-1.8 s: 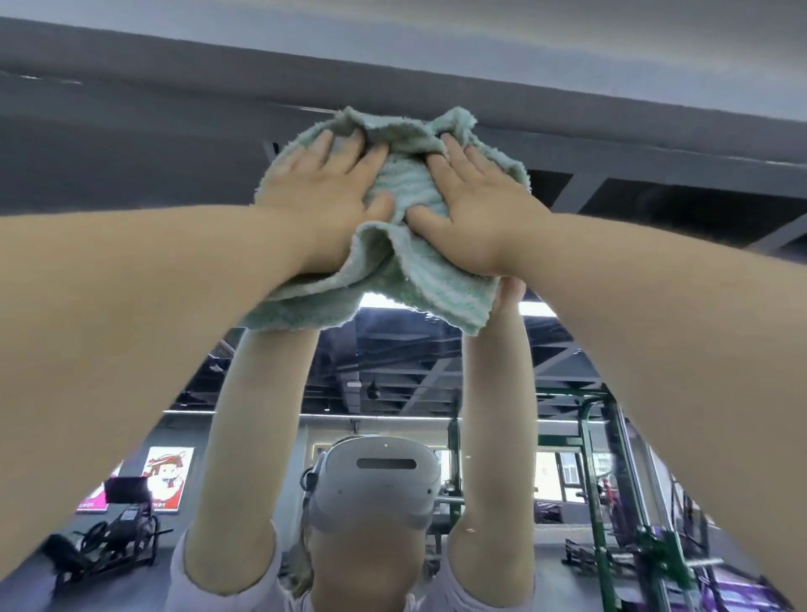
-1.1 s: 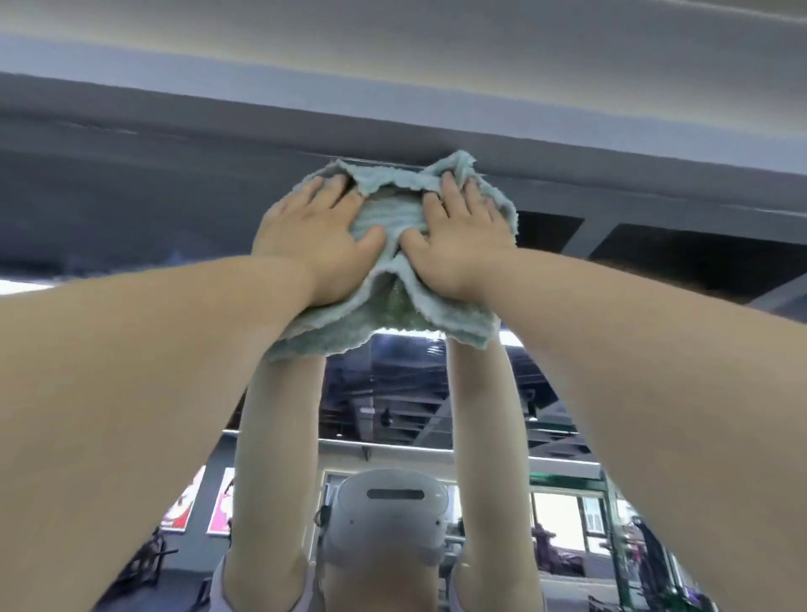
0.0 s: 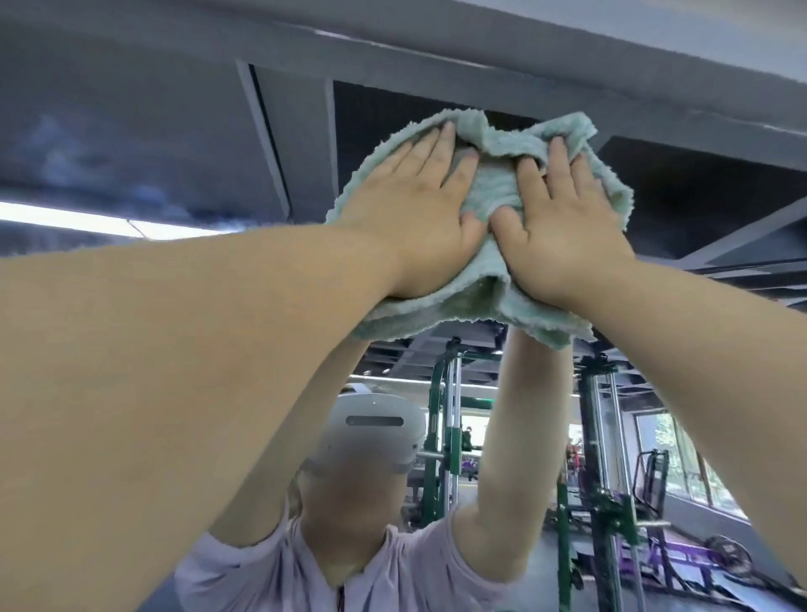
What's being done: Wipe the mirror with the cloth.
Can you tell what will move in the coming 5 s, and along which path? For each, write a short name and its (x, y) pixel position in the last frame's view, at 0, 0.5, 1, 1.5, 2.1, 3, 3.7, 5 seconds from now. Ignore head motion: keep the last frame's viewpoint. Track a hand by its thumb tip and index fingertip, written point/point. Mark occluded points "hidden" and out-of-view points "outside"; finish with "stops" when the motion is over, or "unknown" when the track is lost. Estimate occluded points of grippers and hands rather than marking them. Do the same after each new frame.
light green cloth: (485, 221) outside (347, 338) (479, 400) (146, 284) outside (164, 443) (430, 310)
left hand: (465, 200)/(460, 132) outside (332, 296)/(348, 217) (457, 383)/(455, 300) (106, 232)/(135, 153) outside (129, 413)/(173, 314) (391, 304)/(390, 221)
right hand: (487, 200)/(511, 147) outside (400, 320)/(434, 250) (509, 378)/(528, 307) (183, 264)/(241, 193) outside/(61, 147) (188, 457)/(227, 344) (432, 291)/(464, 220)

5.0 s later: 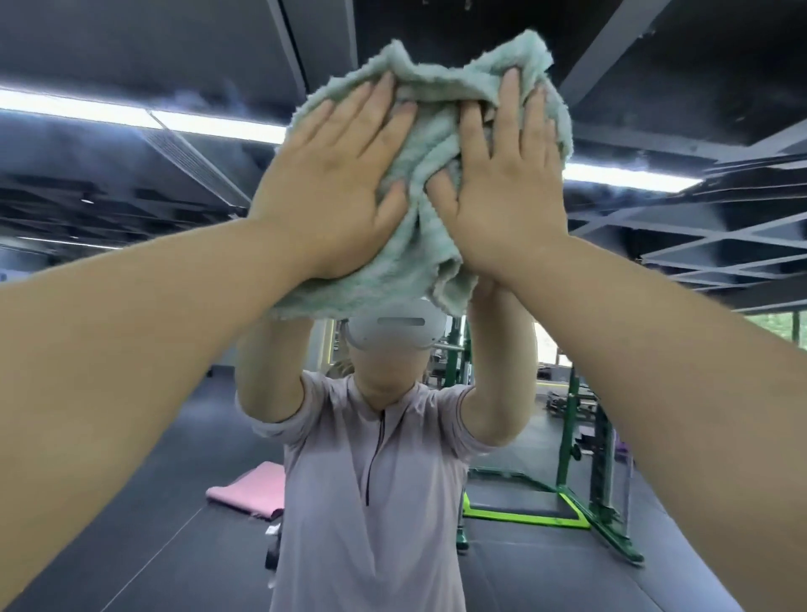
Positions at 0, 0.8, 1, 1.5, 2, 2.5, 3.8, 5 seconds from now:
light green cloth: (422, 183) (25, 266) (107, 252) (567, 257) (432, 206) (55, 273) (398, 414) outside
left hand: (384, 175)/(385, 92) outside (90, 244)/(83, 165) (565, 243)/(559, 168) (400, 190)/(391, 113) (34, 257)/(26, 192) (345, 401)/(342, 319) (488, 588)/(504, 511)
right hand: (423, 163)/(459, 89) (19, 217)/(76, 171) (159, 218)/(160, 161) (646, 170)/(635, 186) (433, 142)/(449, 74) (49, 237)/(72, 173) (401, 400)/(418, 333) (521, 575)/(539, 502)

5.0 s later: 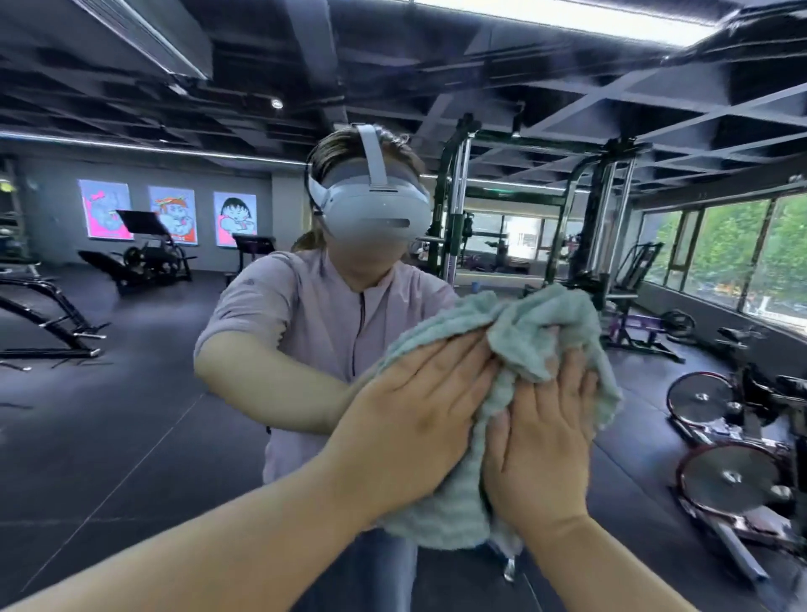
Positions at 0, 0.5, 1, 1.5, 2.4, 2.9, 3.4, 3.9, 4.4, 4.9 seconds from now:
light green cloth: (485, 410) (7, 366) outside outside (260, 369) (249, 432) (263, 434) (126, 382) (198, 369) (229, 450)
left hand: (453, 395)/(471, 330) outside outside outside outside outside outside/(135, 601) (183, 419)/(145, 361) (228, 435)/(254, 374) (245, 493)/(251, 441)
right hand: (484, 383)/(506, 322) (10, 377)/(9, 296) unknown

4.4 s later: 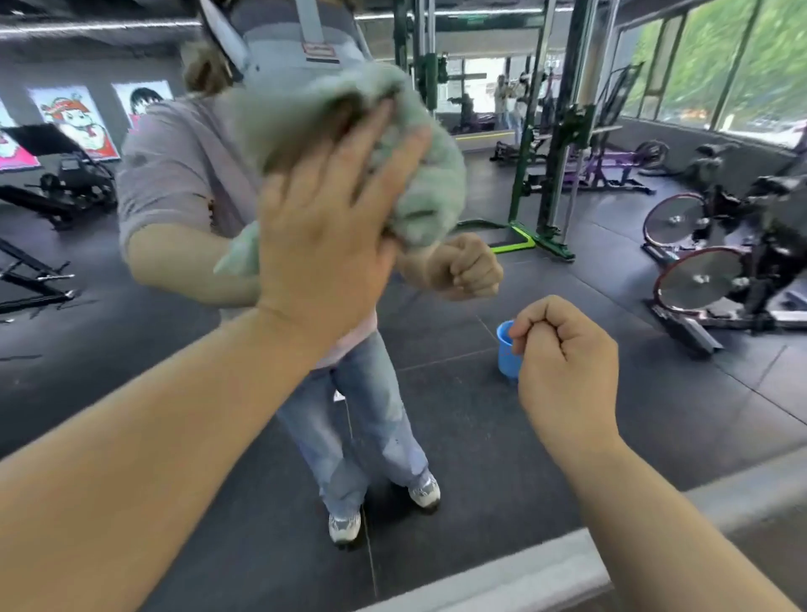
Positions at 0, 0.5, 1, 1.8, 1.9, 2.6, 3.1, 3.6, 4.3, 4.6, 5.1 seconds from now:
light green cloth: (353, 164) (385, 254) (361, 229) (455, 408) (410, 387) (421, 370) (414, 403) (473, 426) (569, 385) (510, 331) (554, 408)
left hand: (395, 230)/(415, 157) (411, 289)/(403, 243) (424, 271)/(397, 195) (455, 420)/(470, 375) (424, 407)/(436, 357) (431, 386)/(431, 352) (438, 418)/(400, 372) (479, 444)/(477, 394) (582, 404)/(604, 359) (531, 346)/(530, 299) (553, 427)/(536, 402)
right hand: (540, 344)/(513, 344) (569, 385)/(544, 385) (592, 381)/(578, 387) (532, 409)/(521, 421) (531, 415)/(518, 424) (547, 455)/(530, 469) (550, 441)/(530, 458) (550, 447)/(529, 468) (626, 431)/(611, 435) (619, 412)/(598, 423) (600, 394)/(574, 385)

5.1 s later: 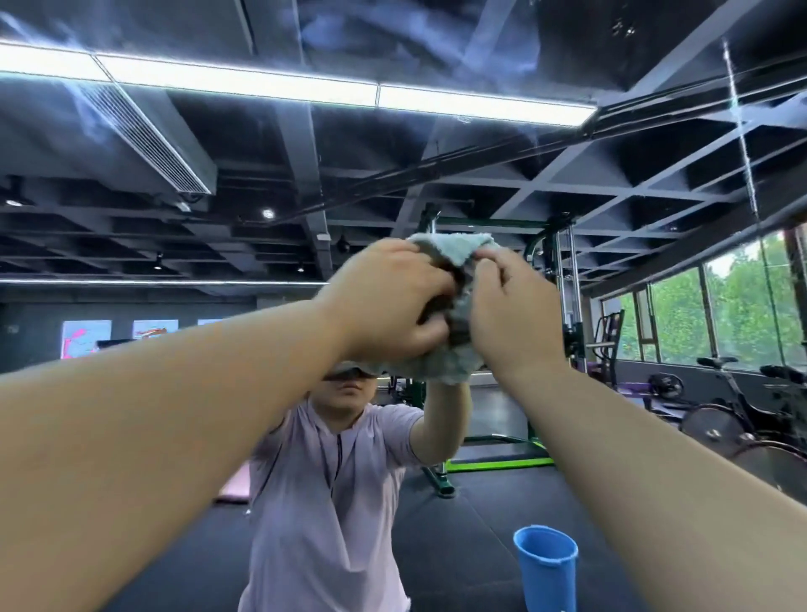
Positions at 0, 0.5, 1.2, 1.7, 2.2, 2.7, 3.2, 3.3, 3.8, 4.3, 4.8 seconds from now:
light green cloth: (448, 300) (409, 308) (480, 362) (413, 295) (345, 308) (299, 394) (195, 533) (219, 534) (128, 530) (319, 482) (477, 434)
left hand: (444, 313)/(432, 307) (308, 286)/(315, 288) (428, 288)/(434, 271) (302, 291)/(314, 279) (223, 290)/(237, 283) (175, 368)/(194, 356) (58, 454)/(88, 441) (32, 481)/(59, 468) outside (82, 493)/(116, 483) (155, 484)/(191, 475)
right hand: (487, 260)/(464, 267) (438, 292)/(426, 250) (446, 360)/(439, 306) (363, 316)/(354, 266) (304, 318)/(284, 266) (282, 434)/(251, 382) (165, 580)/(133, 525) (207, 526)/(172, 476) (101, 542)/(70, 493) (314, 467)/(291, 410) (438, 434)/(451, 376)

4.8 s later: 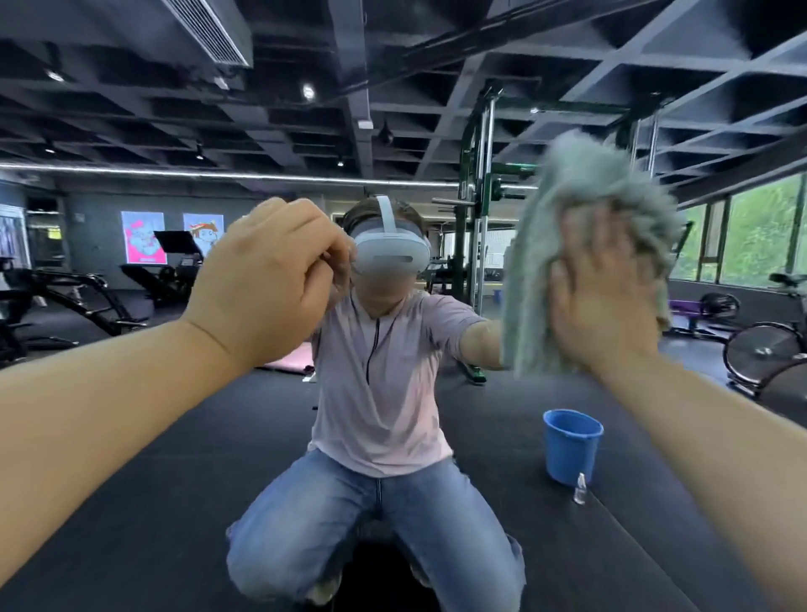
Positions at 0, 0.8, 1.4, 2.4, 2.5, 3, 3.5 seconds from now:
light green cloth: (590, 259) (344, 409) (390, 389) (354, 391) (405, 352) (421, 431) (522, 520)
left hand: (308, 254)/(332, 258) (295, 254)/(322, 257) (375, 389)/(380, 383) (415, 378)/(412, 311) (486, 346)/(480, 284) (462, 439)/(476, 384) (562, 540)/(583, 488)
right hand: (547, 259)/(567, 202) (311, 433)/(287, 384) (370, 438)/(354, 396) (592, 469)/(576, 444) (596, 480)/(582, 455) (612, 552)/(600, 533) (661, 596)/(661, 570)

